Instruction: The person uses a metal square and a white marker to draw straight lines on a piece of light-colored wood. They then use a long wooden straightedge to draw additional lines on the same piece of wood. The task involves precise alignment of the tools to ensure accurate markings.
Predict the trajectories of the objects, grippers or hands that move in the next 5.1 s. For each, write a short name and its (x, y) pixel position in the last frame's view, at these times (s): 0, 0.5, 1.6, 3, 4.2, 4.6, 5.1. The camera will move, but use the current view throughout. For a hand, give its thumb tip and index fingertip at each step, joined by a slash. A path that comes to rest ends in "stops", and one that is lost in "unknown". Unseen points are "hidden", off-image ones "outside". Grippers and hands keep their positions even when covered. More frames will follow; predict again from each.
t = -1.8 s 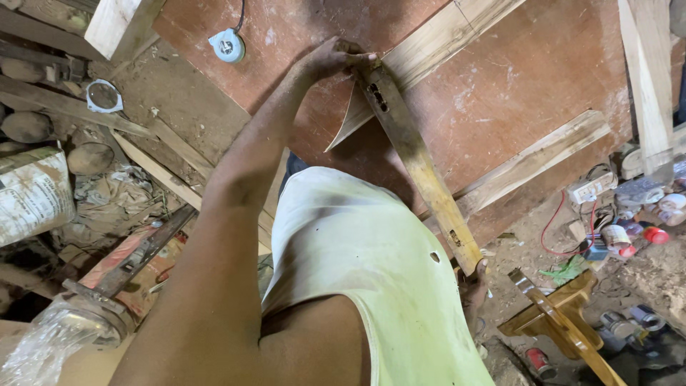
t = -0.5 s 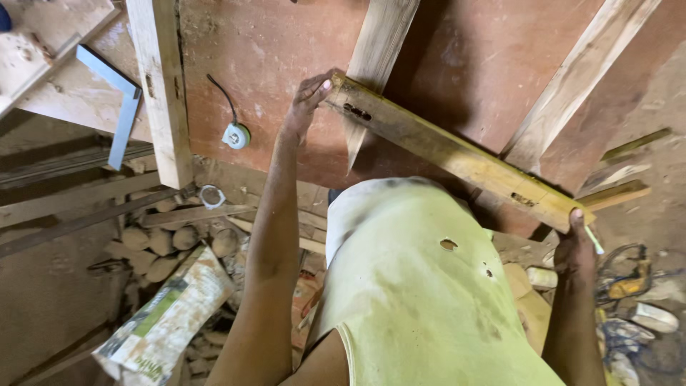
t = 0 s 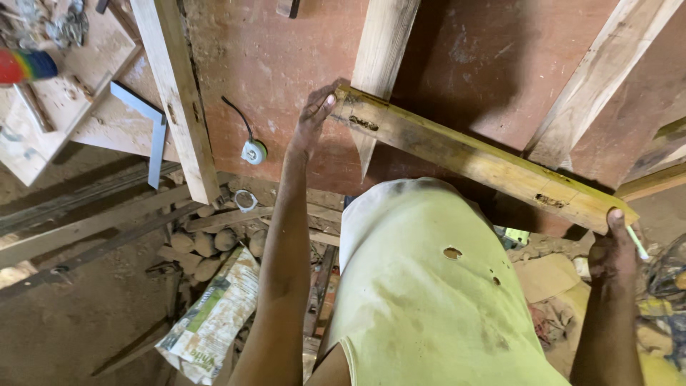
yellowish wooden beam with mortise slots: (480, 163) (486, 161) (481, 156) (481, 159) (475, 158) (471, 144) (467, 139)
white marker: (637, 242) (643, 241) (630, 232) (633, 236) (668, 242) (680, 222) hidden
right hand: (617, 212)/(618, 204) (618, 212)/(623, 212) (610, 203)/(616, 200) (611, 210)/(609, 200) (635, 222)/(628, 213) (649, 192)/(638, 183) (661, 188)/(649, 179)

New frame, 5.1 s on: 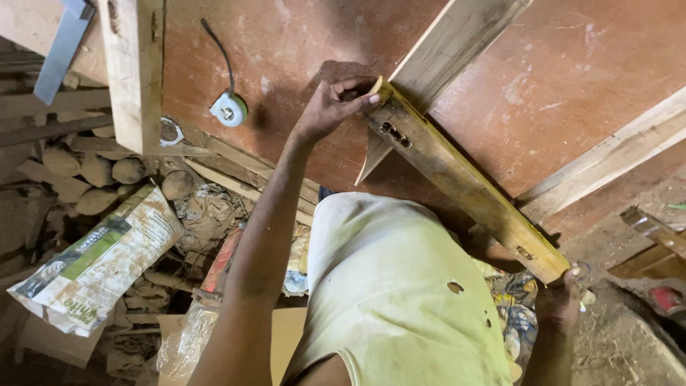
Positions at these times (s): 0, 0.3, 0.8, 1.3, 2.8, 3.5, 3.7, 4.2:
left hand: (375, 102)/(375, 83) (378, 101)/(378, 81) (382, 97)/(382, 78) (382, 97)/(381, 77) (382, 88)/(380, 73) stops

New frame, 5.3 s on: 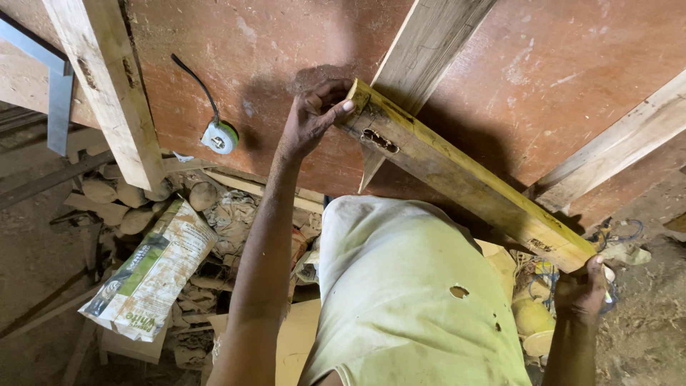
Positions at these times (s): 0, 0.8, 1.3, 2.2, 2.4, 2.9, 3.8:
yellowish wooden beam with mortise slots: (467, 177) (468, 177) (465, 179) (466, 182) (467, 183) (476, 189) (473, 192)
white marker: hidden hidden hidden (615, 274) (562, 199) (445, 157) (436, 152)
left hand: (350, 103)/(351, 84) (349, 106)/(349, 85) (349, 108)/(349, 85) (353, 115)/(351, 92) (350, 113)/(342, 73) (388, 172)/(336, 105) (367, 140)/(339, 107)
right hand: (600, 260)/(582, 242) (601, 254)/(586, 239) (597, 255)/(584, 243) (607, 250)/(604, 242) (560, 176)/(544, 165) (400, 185)/(433, 126) (400, 175)/(423, 122)

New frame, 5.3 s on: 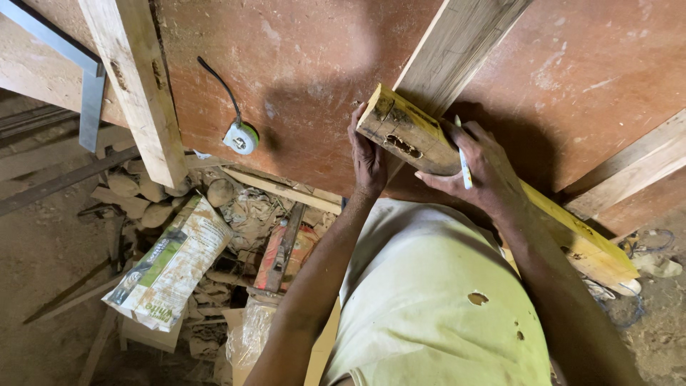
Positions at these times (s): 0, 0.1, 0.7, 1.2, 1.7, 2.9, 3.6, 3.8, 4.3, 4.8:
yellowish wooden beam with mortise slots: (498, 194) (498, 195) (497, 193) (495, 192) (494, 193) (494, 189) (501, 186) (496, 183) (488, 186) (473, 173)
white marker: (463, 154) (462, 155) (463, 155) (461, 154) (462, 154) (484, 165) (660, 294) (639, 289) (623, 295) (609, 283)
left hand: (379, 134)/(362, 108) (380, 133)/(361, 108) (380, 134)/(361, 108) (380, 133)/(360, 109) (379, 134)/(359, 109) (379, 132)/(358, 107) (375, 134)/(360, 92) (383, 127)/(370, 94) (382, 127)/(372, 92) (368, 118)/(354, 79)
right hand: (422, 178)/(441, 125) (422, 179)/(441, 127) (422, 180)/(442, 125) (421, 179)/(443, 124) (419, 178)/(440, 131) (433, 197)/(465, 132) (639, 265)/(647, 259) (630, 261)/(624, 260) (609, 254)/(600, 263) (603, 251)/(590, 237)

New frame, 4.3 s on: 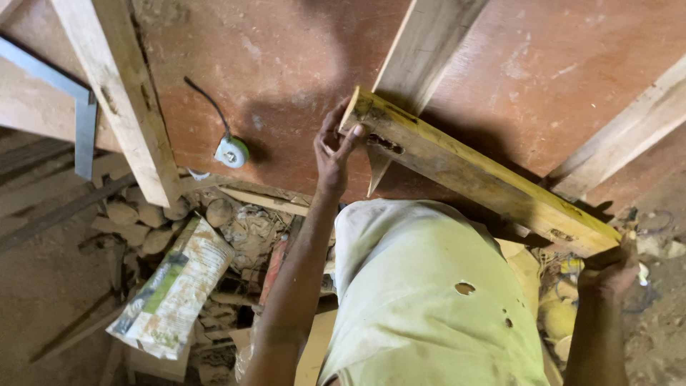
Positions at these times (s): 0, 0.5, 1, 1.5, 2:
yellowish wooden beam with mortise slots: (479, 177) (461, 166) (470, 172) (454, 158) (483, 174)
white marker: (640, 273) (623, 263) (607, 253) stops
left hand: (360, 132)/(348, 100) (345, 125)/(328, 90) (350, 132)/(334, 95) (390, 155)/(355, 106) (398, 159)/(420, 106)
right hand: (619, 233)/(611, 243) (613, 230)/(598, 217) (615, 224)/(595, 210) (611, 227)/(605, 218) (608, 230)/(622, 226)

